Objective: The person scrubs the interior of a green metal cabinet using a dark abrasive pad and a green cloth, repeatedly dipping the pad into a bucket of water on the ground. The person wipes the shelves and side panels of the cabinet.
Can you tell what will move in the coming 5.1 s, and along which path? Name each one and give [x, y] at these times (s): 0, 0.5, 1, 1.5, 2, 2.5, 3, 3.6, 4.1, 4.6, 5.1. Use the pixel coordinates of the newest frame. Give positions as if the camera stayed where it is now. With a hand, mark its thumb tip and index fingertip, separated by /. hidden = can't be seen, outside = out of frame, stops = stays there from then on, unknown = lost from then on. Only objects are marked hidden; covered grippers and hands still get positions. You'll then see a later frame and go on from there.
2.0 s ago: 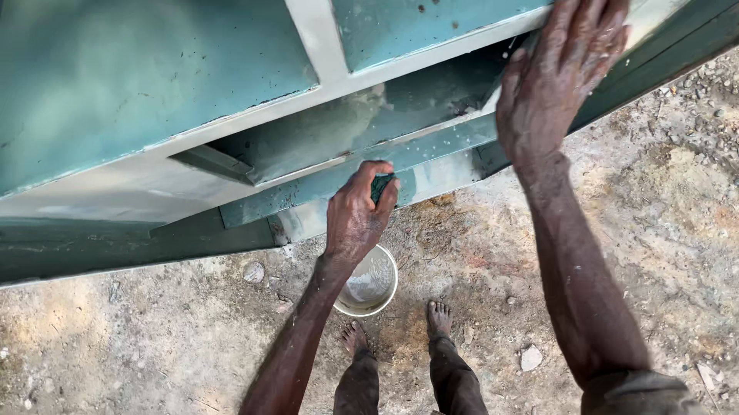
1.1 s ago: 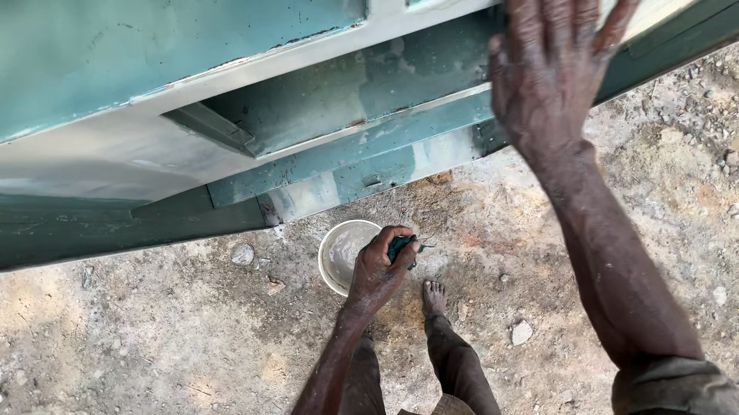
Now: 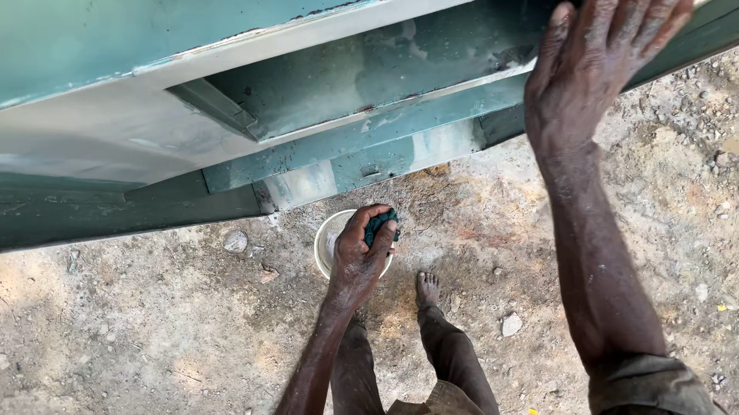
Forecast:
dark green cloth: [381, 227] [385, 202] [550, 112] [738, 10] [351, 285] [354, 279] [358, 274] [365, 259] [448, 218] [306, 107] [361, 55]
dark flat abrasive pad: hidden hidden [627, 157] [502, 274] [382, 272] [380, 268] [378, 264] [385, 252] [365, 228] [312, 221] [342, 156]
left hand: [399, 223]/[397, 206] [396, 198]/[395, 173] outside [680, 27]/outside [357, 260]/[352, 260] [363, 251]/[361, 251] [358, 253]/[362, 254] [364, 251]/[390, 248] [360, 237]/[345, 219] [316, 227]/[295, 216] [303, 138]/[270, 151]
right hand: [521, 46]/outside [541, 37]/outside [621, 174]/[637, 151] [506, 279]/[505, 266] [385, 275]/[385, 265] [362, 246]/[362, 248] [380, 261]/[385, 257] [386, 237]/[387, 227] [460, 194]/[427, 199] [332, 114]/[301, 89] [332, 44]/[341, 40]

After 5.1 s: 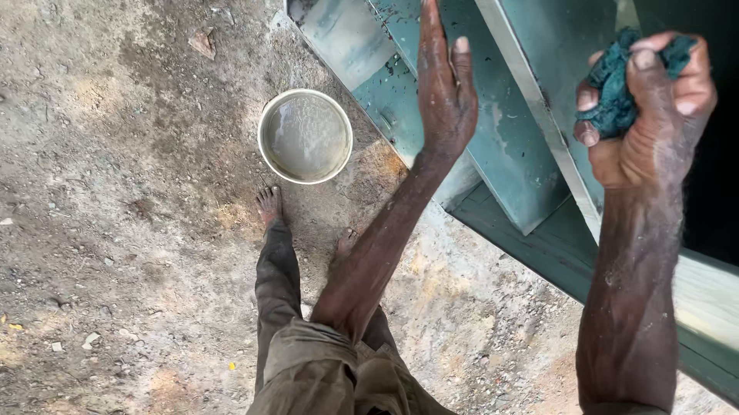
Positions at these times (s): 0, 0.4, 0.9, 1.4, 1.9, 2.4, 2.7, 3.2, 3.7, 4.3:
dark green cloth: [618, 88] [648, 73] [650, 73] [653, 78] [652, 78] [651, 84] [650, 89] [662, 83] [679, 73] [683, 72]
dark flat abrasive pad: [464, 103] [561, 110] [528, 50] [524, 59] outside outside outside [549, 84] [556, 24] [583, 119]
left hand: [477, 49]/[444, 10] [597, 96]/[529, 65] [580, 68]/[511, 35] [562, 60]/[500, 18] [547, 36]/[487, 2] outside outside [606, 68]/[520, 36] [601, 91]/[532, 54] [632, 104]/[572, 58]
right hand: [631, 51]/[628, 58] [691, 52]/[665, 62] [685, 57]/[665, 58] [690, 63]/[672, 59] [690, 65]/[667, 66] [692, 64]/[674, 73] [693, 67]/[670, 78] [703, 69]/[676, 69] [722, 75]/[676, 68] [723, 74]/[675, 74]

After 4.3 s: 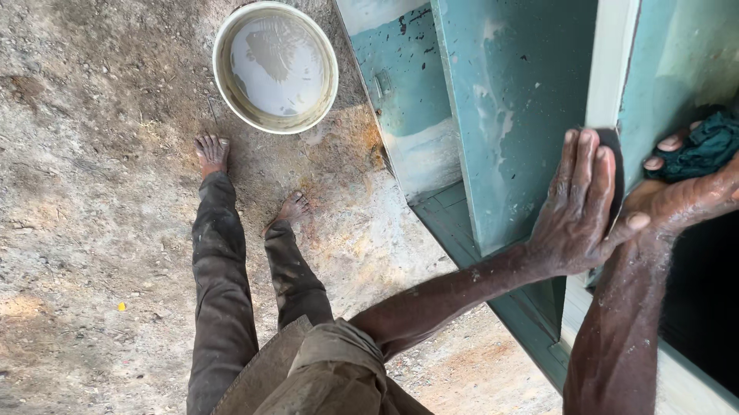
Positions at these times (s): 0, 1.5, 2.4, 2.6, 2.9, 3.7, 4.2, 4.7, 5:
dark green cloth: [704, 148] [687, 151] [671, 151] [672, 150] [672, 152] [672, 153] [664, 155] [665, 148] [672, 148]
dark flat abrasive pad: [612, 167] [603, 57] [586, 68] [561, 49] [569, 46] [575, 48] [563, 61] [554, 109] [521, 57]
left hand: [672, 169]/[632, 93] [551, 106]/[624, 66] [529, 83]/[600, 39] [521, 90]/[596, 52] [533, 87]/[609, 43] [504, 58]/[563, 19] [540, 87]/[620, 67] [537, 99]/[618, 86] [518, 113]/[572, 93]
right hand: outside/[694, 146] [733, 160]/[704, 143] [721, 149]/[700, 138] [715, 154]/[692, 143] [712, 158]/[692, 142] [712, 161]/[694, 141] [688, 166]/[662, 146] [708, 164]/[682, 138] [705, 166]/[677, 141]

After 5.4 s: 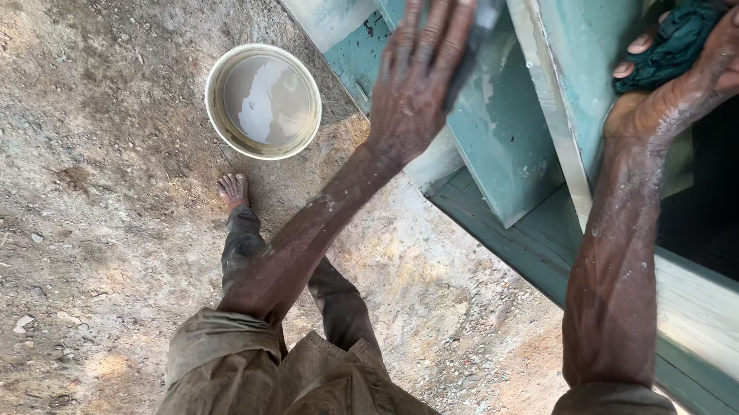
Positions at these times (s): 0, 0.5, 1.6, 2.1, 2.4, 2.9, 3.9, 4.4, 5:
dark green cloth: [673, 48] [690, 59] [692, 78] [696, 79] [713, 78] [726, 82] [708, 83] [705, 83] [719, 85]
dark flat abrasive pad: [475, 46] [546, 20] hidden hidden outside [598, 111] [612, 12] outside [628, 114]
left hand: [454, 84]/[449, 45] [605, 20]/outside outside outside [594, 39]/outside [645, 116]/[574, 48] outside outside [662, 165]/[655, 71]
right hand: [722, 35]/[697, 22] [733, 21]/[687, 40] outside/[713, 65] outside/[719, 70] outside/[736, 66] outside outside/[727, 64] outside/[727, 74] outside

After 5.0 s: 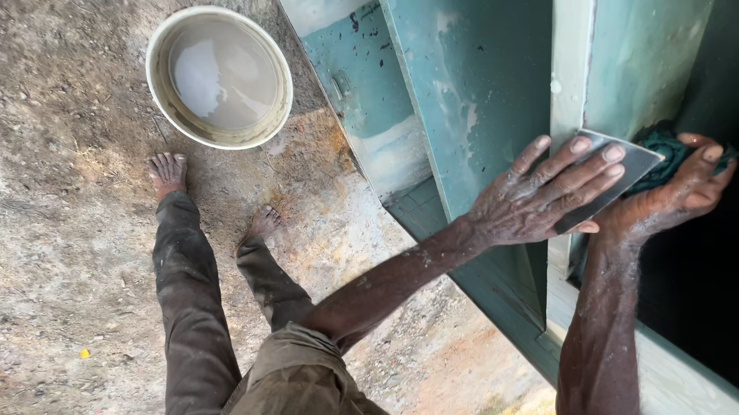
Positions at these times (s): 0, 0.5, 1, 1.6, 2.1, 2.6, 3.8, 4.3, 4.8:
dark green cloth: [665, 157] [642, 157] [636, 161] [627, 169] [638, 182] [260, 139] hidden [599, 208] [547, 250]
dark flat abrasive pad: [611, 178] [546, 60] [558, 91] [554, 109] [509, 194] [241, 121] [264, 175] [258, 201] [388, 144]
left hand: [629, 228]/[647, 146] [510, 96]/[563, 53] [521, 97]/[580, 78] [515, 84]/[574, 70] [456, 198]/[495, 199] [252, 108]/[258, 108] [264, 176]/[268, 167] [270, 195]/[276, 185] [395, 168]/[384, 122]
right hand: [705, 163]/[680, 156] [689, 154]/[656, 152] [676, 158]/[648, 153] [663, 176]/[640, 165] [673, 183]/[644, 174] [253, 119]/[259, 118] outside [560, 223]/[522, 183] [565, 245]/[573, 222]

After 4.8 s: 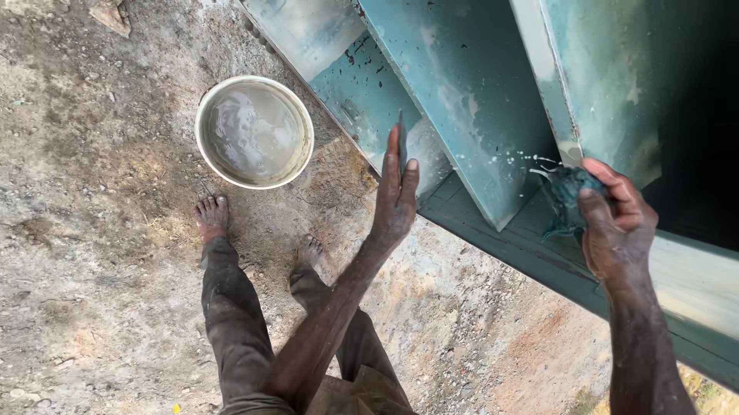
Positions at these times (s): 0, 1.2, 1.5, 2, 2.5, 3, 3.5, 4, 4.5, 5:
dark green cloth: [570, 198] [621, 120] [628, 121] [631, 122] [633, 126] [640, 123] [634, 117] [606, 154] [588, 178] [496, 191]
dark flat abrasive pad: [402, 144] outside outside outside [554, 68] [555, 84] [468, 110] [351, 228] [339, 238] [314, 235]
left hand: [413, 162]/[394, 128] [587, 33]/outside [591, 47]/outside [608, 99]/[540, 43] [600, 96]/[543, 34] [602, 68]/outside [480, 140]/[460, 98] [357, 238]/[348, 217] [343, 244]/[335, 222] [318, 242]/[311, 222]
right hand: [585, 189]/[587, 167] [664, 104]/[630, 113] [670, 106]/[641, 111] [679, 110]/[646, 112] [677, 112]/[646, 117] [681, 115]/[652, 115] [681, 92]/[668, 90] outside [570, 207]/[541, 199] [487, 191]/[484, 176]

